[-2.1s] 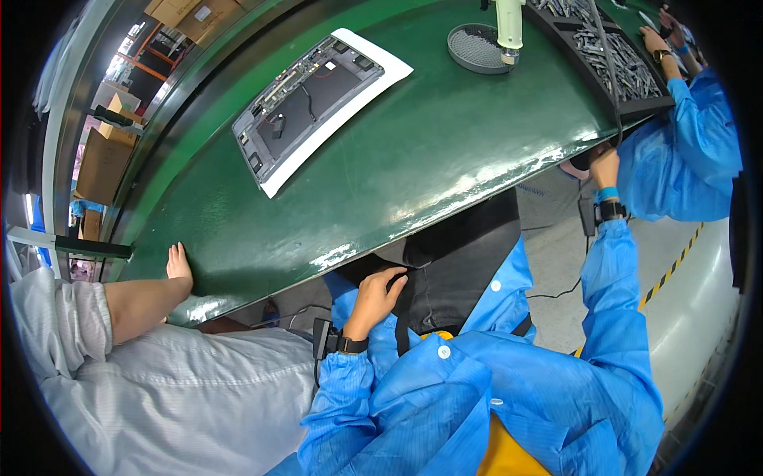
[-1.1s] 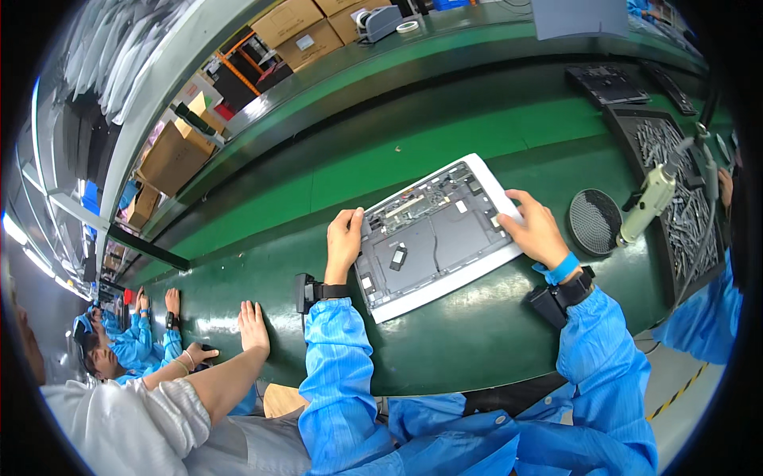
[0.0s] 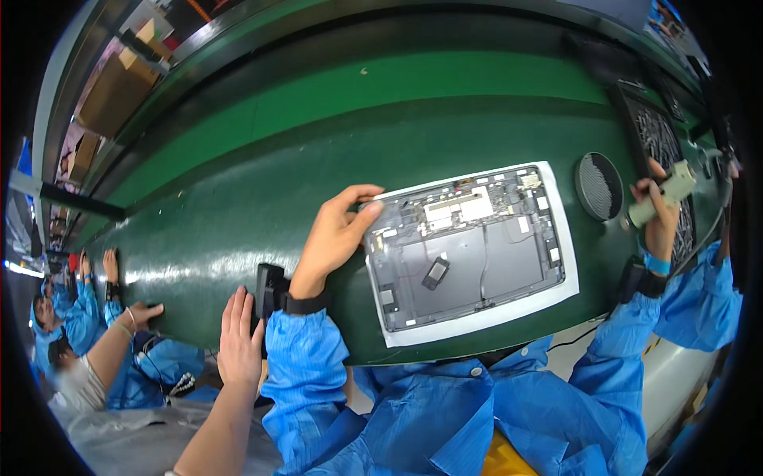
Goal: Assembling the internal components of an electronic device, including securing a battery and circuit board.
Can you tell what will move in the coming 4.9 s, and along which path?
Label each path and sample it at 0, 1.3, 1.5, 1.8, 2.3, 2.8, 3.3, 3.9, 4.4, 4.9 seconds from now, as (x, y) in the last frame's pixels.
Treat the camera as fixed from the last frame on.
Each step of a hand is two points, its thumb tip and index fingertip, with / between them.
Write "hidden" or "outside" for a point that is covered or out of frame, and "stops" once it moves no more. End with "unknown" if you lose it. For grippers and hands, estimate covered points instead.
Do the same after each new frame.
pale green electric screwdriver: (663, 194) (637, 179) stops
small black speaker module: (436, 273) (436, 273) (435, 269) (468, 248) (431, 270) (406, 256) (402, 240) (390, 228) (386, 223) (382, 246)
left hand: (375, 209)/(376, 195) (395, 268)/(388, 266) (399, 267)/(393, 263) (400, 263)/(394, 260) (395, 263)/(392, 260) (402, 272)/(395, 246) (387, 262)/(385, 251) (372, 242)/(374, 229) (372, 250)/(373, 234) (386, 268)/(375, 221)
right hand: (652, 186)/(649, 163) (501, 277)/(509, 251) (427, 278)/(436, 253) (446, 260)/(451, 245) (434, 262)/(422, 253) (416, 254)/(408, 242) (416, 233)/(413, 226) (413, 217)/(406, 210) (394, 220)/(387, 211) (392, 240)/(390, 230)

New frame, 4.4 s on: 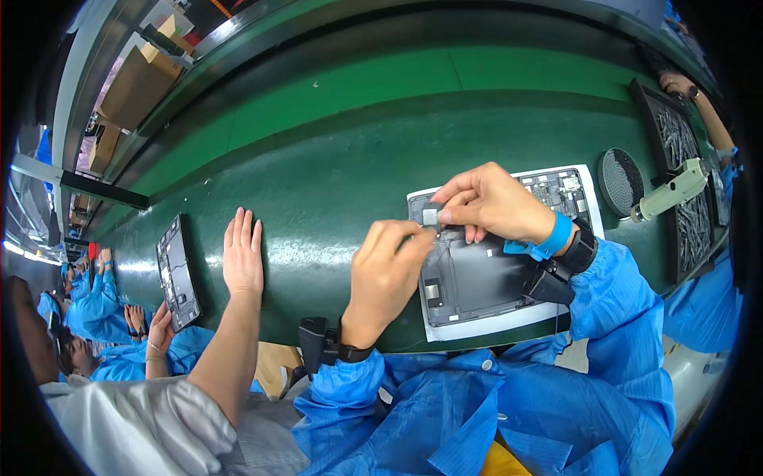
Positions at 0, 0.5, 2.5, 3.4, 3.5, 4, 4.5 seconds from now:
pale green electric screwdriver: (672, 192) (672, 192) (656, 227) (664, 150) (664, 151) (653, 146) (641, 144)
small black speaker module: (430, 219) (423, 241) (426, 235) stops
left hand: (418, 246)/(422, 229) (429, 264)/(421, 216) (441, 236)/(439, 194) (423, 244)/(414, 203) stops
right hand: (443, 216)/(434, 206) (439, 236)/(435, 226) (674, 205)/(650, 192) (684, 173)/(647, 120) (682, 173)/(642, 120) (675, 166)/(634, 122) (673, 166)/(634, 122)

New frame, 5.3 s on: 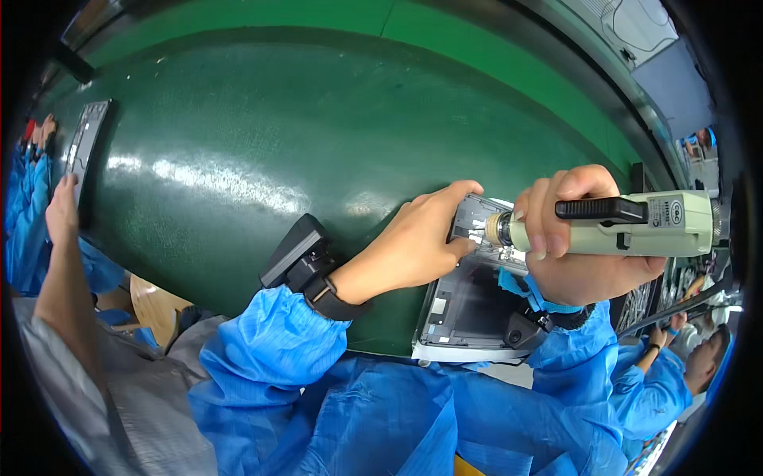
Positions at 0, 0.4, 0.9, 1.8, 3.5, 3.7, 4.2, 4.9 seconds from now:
pale green electric screwdriver: (614, 225) (588, 219) (602, 217) (589, 211) (652, 259) (647, 256) (641, 246) (654, 269)
left hand: (467, 243)/(472, 192) (472, 239)/(478, 189) (470, 234)/(467, 223) (468, 245)/(468, 186) (424, 226)/(431, 189) (423, 226)/(425, 182) (418, 223)/(417, 178) (447, 240)/(456, 194)
right hand: (684, 247)/(569, 197) (672, 248)/(538, 179) (679, 246)/(563, 182) (668, 242)/(540, 179) (671, 283)/(646, 231) (662, 284)/(641, 229) (658, 270)/(641, 218) (682, 300)/(684, 252)

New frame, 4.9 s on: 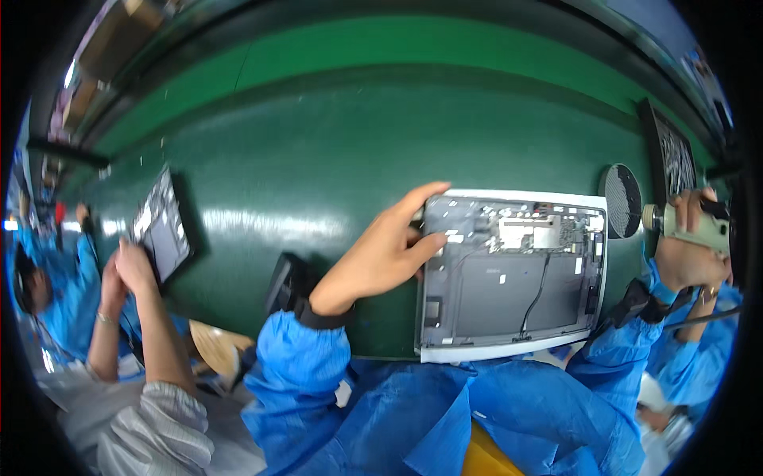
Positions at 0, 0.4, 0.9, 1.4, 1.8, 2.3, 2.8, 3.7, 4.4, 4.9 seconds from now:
gray laptop chassis with white foam sheet: (515, 269) (510, 264) (519, 263) (522, 264) (522, 260) (517, 258) (505, 255) (491, 170) (368, 12) (363, 17)
pale green electric screwdriver: (691, 224) (551, 268) (533, 255) (520, 259) (518, 272) (700, 275) (694, 266) (693, 274) (687, 259) (690, 258)
left hand: (444, 240)/(447, 189) (448, 233)/(450, 182) (459, 227)/(454, 179) (468, 225)/(461, 175) (470, 223)/(464, 171) (440, 245)/(436, 172) (423, 264)/(397, 240) (394, 143)/(384, 128) (274, 19)/(274, 24) (380, 261)/(373, 261)
right hand: (728, 256)/(720, 194) (686, 300)/(489, 232) (685, 259)/(473, 218) (675, 300)/(475, 231) (682, 301)/(487, 237) (717, 273)/(713, 215) (638, 242)/(637, 228) (609, 255)/(608, 244) (595, 250)/(597, 240) (598, 247)/(602, 231)

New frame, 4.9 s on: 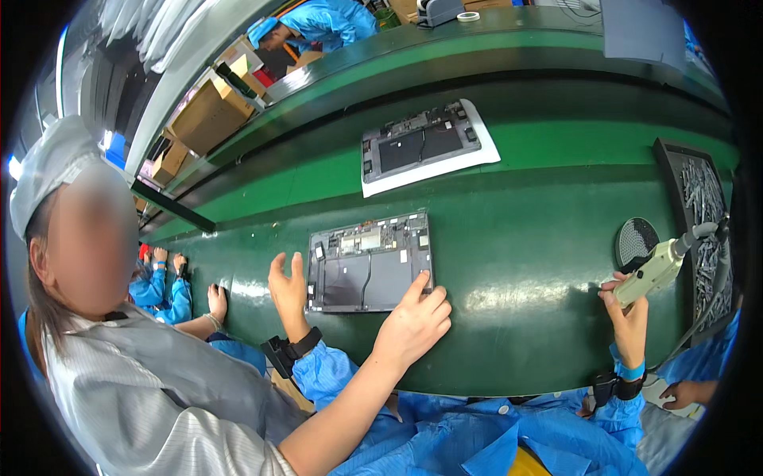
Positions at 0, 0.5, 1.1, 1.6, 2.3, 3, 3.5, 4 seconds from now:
gray laptop chassis: (370, 264) (371, 263) (390, 268) (469, 317) stops
pale green electric screwdriver: (647, 274) (635, 265) (635, 265) (635, 265) (631, 239) (583, 241) (643, 253) (564, 251)
left hand: (437, 321)/(433, 321) (439, 313)/(437, 313) (430, 216)/(430, 209) (376, 316)/(369, 304) (481, 290)/(482, 260) (535, 312)/(533, 289) (399, 253)/(399, 238) (404, 281)/(408, 259)
right hand: (609, 294)/(613, 281) (612, 308)/(611, 306) (458, 249)/(458, 243) (541, 325)/(544, 302) (649, 230)/(617, 219) (604, 232)/(567, 226) (635, 242)/(638, 225) (552, 309)/(558, 303)

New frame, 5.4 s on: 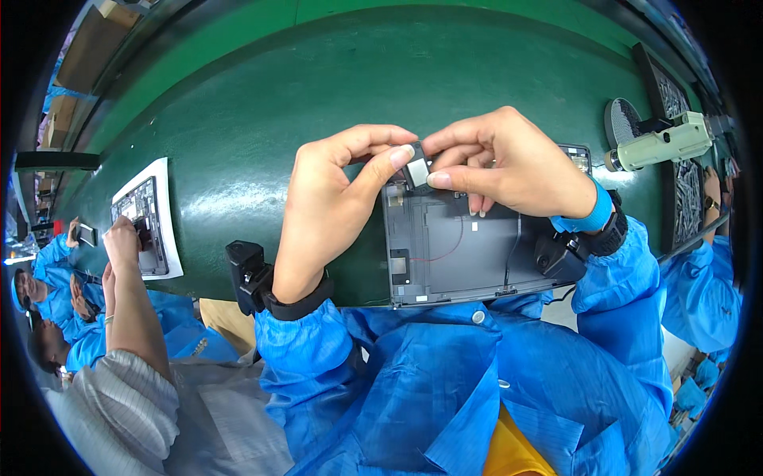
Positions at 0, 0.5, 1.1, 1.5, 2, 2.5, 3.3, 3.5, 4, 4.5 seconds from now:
gray laptop chassis: (486, 228) (486, 228) (479, 218) (481, 221) (478, 223) (468, 224) (484, 218) stops
pale green electric screwdriver: (662, 144) (662, 144) (662, 144) (662, 144) (662, 144) (662, 144) (696, 148) (677, 115) (670, 128) (666, 125)
small black speaker module: (416, 169) (399, 202) (395, 196) (394, 198) (391, 197) (381, 206) (408, 180) stops
left hand: (407, 156)/(407, 138) (365, 187)/(364, 168) (409, 229)/(383, 147) (408, 233)/(384, 146) (405, 215)/(383, 145) (388, 203)/(372, 143) (372, 198)/(375, 151) (375, 200)/(376, 153) (364, 204)/(360, 156) (368, 205)/(362, 157)
right hand: (442, 168)/(430, 157) (439, 203)/(421, 191) (437, 207)/(426, 192) (434, 207)/(424, 195) (432, 203)/(421, 193) (525, 187)/(515, 163) (696, 130)/(673, 106) (677, 91)/(659, 80) (658, 99)/(635, 86) (653, 93)/(629, 84)

